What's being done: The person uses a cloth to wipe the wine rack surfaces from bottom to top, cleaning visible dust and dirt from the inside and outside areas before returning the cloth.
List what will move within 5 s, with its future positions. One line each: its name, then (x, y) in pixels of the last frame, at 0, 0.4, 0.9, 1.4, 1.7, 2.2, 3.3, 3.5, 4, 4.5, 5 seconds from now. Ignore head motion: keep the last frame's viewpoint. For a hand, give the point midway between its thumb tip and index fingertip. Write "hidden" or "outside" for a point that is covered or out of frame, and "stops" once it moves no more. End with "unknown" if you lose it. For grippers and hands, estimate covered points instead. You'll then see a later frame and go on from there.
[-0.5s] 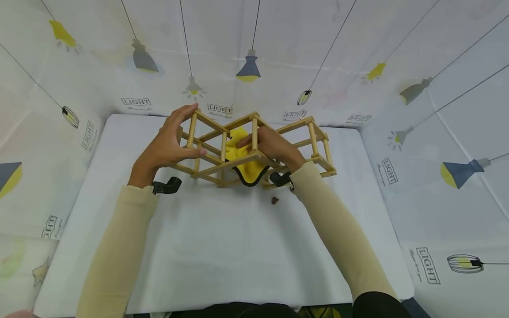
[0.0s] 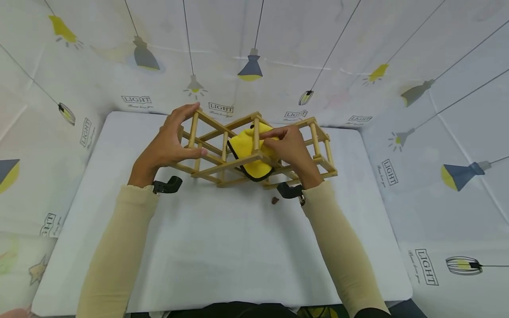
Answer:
yellow cloth with black trim: (253, 151) (277, 132) (215, 112) (234, 102) (243, 116) (258, 104) (308, 179) (289, 203) (257, 207) (247, 211) hidden
right hand: (268, 141) (290, 124) (232, 113) (245, 104) (263, 108) (281, 98) (332, 175) (311, 201) (276, 212) (262, 221) unknown

